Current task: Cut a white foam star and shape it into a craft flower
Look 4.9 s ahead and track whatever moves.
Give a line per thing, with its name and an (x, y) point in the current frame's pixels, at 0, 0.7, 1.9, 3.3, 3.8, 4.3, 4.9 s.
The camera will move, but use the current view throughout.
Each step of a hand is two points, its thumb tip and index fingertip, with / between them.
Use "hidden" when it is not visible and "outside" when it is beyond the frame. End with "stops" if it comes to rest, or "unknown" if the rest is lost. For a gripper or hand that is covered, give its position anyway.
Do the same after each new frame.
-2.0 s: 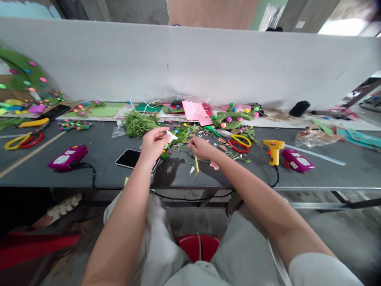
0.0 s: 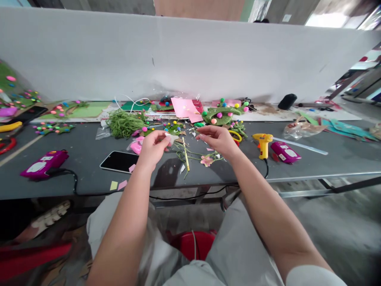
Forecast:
white foam star: (171, 139) (187, 141) (189, 145) (186, 137) (185, 137) (184, 138) (185, 143)
left hand: (173, 137)/(170, 136) (192, 142)/(185, 139) (197, 145)/(190, 140) (190, 141)/(184, 133) (189, 140)/(183, 131) (189, 140)/(184, 132) (190, 144)/(185, 136)
right hand: (199, 136)/(197, 131) (203, 135)/(201, 134) (194, 141)/(194, 138) (189, 137)/(191, 140) (187, 140)/(190, 141) (187, 139)/(187, 136) (190, 144)/(192, 146)

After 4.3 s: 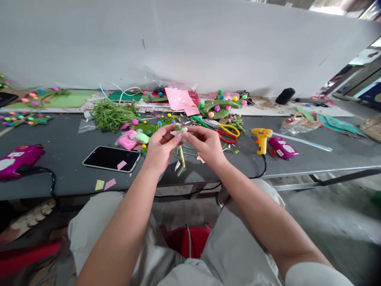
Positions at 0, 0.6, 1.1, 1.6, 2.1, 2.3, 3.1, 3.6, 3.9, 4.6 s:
white foam star: (179, 132) (180, 138) (186, 146) (187, 145) (183, 140) (182, 140) (184, 134) (184, 137) (185, 137) (182, 140)
left hand: (185, 135)/(179, 126) (185, 139)/(180, 130) (192, 149)/(186, 140) (193, 147)/(187, 140) (189, 142)/(183, 133) (190, 141)/(183, 133) (188, 137)/(180, 130) (189, 138)/(180, 132) (191, 138)/(184, 135) (186, 134)/(182, 140)
right hand: (182, 134)/(182, 130) (185, 139)/(188, 141) (192, 139)/(192, 142) (193, 136)/(195, 140) (198, 142)/(187, 132) (186, 140)/(184, 134) (194, 134)/(189, 130) (188, 134)/(189, 133) (185, 135)/(194, 132) (184, 141)/(188, 137)

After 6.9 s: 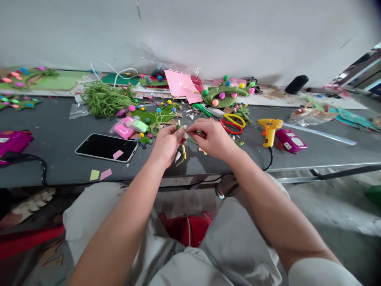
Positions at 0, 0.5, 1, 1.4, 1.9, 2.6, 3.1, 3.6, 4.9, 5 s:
white foam star: (183, 132) (190, 146) (182, 136) (183, 133) (188, 140) (186, 137) (183, 127) (192, 142) (190, 131) (191, 134)
green yarn strand: (189, 140) (192, 140) (186, 136) (188, 138) (193, 140) (189, 134) (191, 139) (199, 140) stops
left hand: (188, 129)/(184, 134) (196, 146)/(192, 147) (188, 136)/(186, 139) (188, 131)/(182, 134) (198, 140)/(190, 141) (194, 139)/(187, 134) (188, 125)/(182, 124) (200, 145)/(191, 138) (193, 131)/(185, 127) (196, 134)/(188, 130)
right hand: (194, 134)/(187, 137) (197, 138)/(196, 141) (191, 136)/(188, 140) (192, 135)/(187, 140) (197, 136)/(192, 139) (195, 137)/(192, 139) (193, 130)/(188, 132) (201, 136)/(198, 139) (196, 129)/(191, 130) (199, 128)/(194, 130)

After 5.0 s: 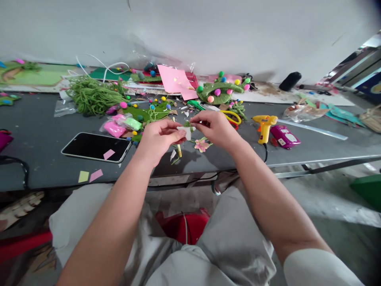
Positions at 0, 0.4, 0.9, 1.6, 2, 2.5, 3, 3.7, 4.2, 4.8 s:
white foam star: (186, 132) (184, 132) (177, 122) (186, 138) (181, 130) (179, 126) (187, 140) (177, 121) (187, 131) (182, 130)
green yarn strand: (192, 137) (190, 137) (185, 136) (191, 137) (187, 138) (186, 137) (192, 138) (184, 135) (192, 137) (188, 137)
left hand: (190, 132)/(182, 128) (192, 132)/(182, 131) (181, 121)/(172, 119) (190, 139)/(185, 137) (184, 129)/(179, 128) (182, 125)/(174, 120) (191, 142)/(185, 139) (180, 119)/(171, 118) (191, 130)/(183, 126) (188, 129)/(181, 128)
right hand: (194, 125)/(189, 127) (190, 126)/(191, 131) (190, 125)/(183, 129) (196, 132)/(191, 136) (189, 132)/(185, 135) (190, 128)/(184, 131) (196, 135)/(194, 138) (191, 124)/(182, 125) (196, 127)/(187, 127) (192, 130)/(187, 133)

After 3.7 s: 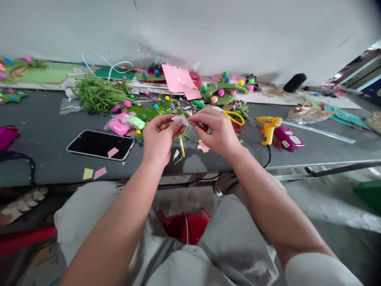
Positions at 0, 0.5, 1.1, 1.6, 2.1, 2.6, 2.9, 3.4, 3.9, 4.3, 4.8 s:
white foam star: (182, 121) (191, 131) (186, 129) (182, 121) (193, 137) (185, 129) (181, 122) (187, 133) (182, 127) (181, 126) (185, 133)
green yarn strand: (189, 135) (196, 137) (192, 137) (189, 135) (198, 136) (192, 137) (189, 137) (194, 137) (190, 137) (190, 138) (193, 138)
left hand: (185, 119)/(175, 118) (196, 130)/(187, 126) (192, 129)/(185, 127) (185, 120)/(177, 118) (200, 138)/(191, 133) (190, 128)/(183, 127) (183, 122)/(176, 119) (192, 134)/(186, 130) (186, 126)/(180, 125) (184, 124)/(177, 120) (188, 134)/(184, 133)
right hand: (195, 123)/(187, 125) (200, 127)/(191, 127) (196, 130)/(191, 132) (195, 126)/(188, 127) (201, 129)/(195, 132) (196, 130)/(191, 133) (193, 128)/(186, 131) (198, 129)/(192, 131) (195, 128)/(191, 130) (193, 127)/(187, 129) (198, 132)/(194, 134)

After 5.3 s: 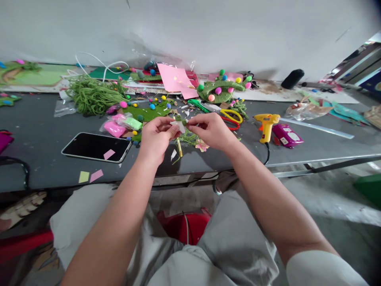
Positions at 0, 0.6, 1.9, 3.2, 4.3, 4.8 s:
white foam star: (179, 126) (182, 133) (182, 135) (178, 128) (178, 126) (182, 137)
left hand: (183, 124)/(174, 121) (184, 134)/(182, 133) (184, 135)/(181, 133) (182, 129)/(179, 127) (181, 126)/(174, 120) (186, 137)/(182, 134)
right hand: (190, 127)/(185, 129) (195, 133)/(191, 135) (196, 133)/(192, 134) (186, 124)/(186, 128) (185, 127)/(181, 129) (195, 134)/(191, 136)

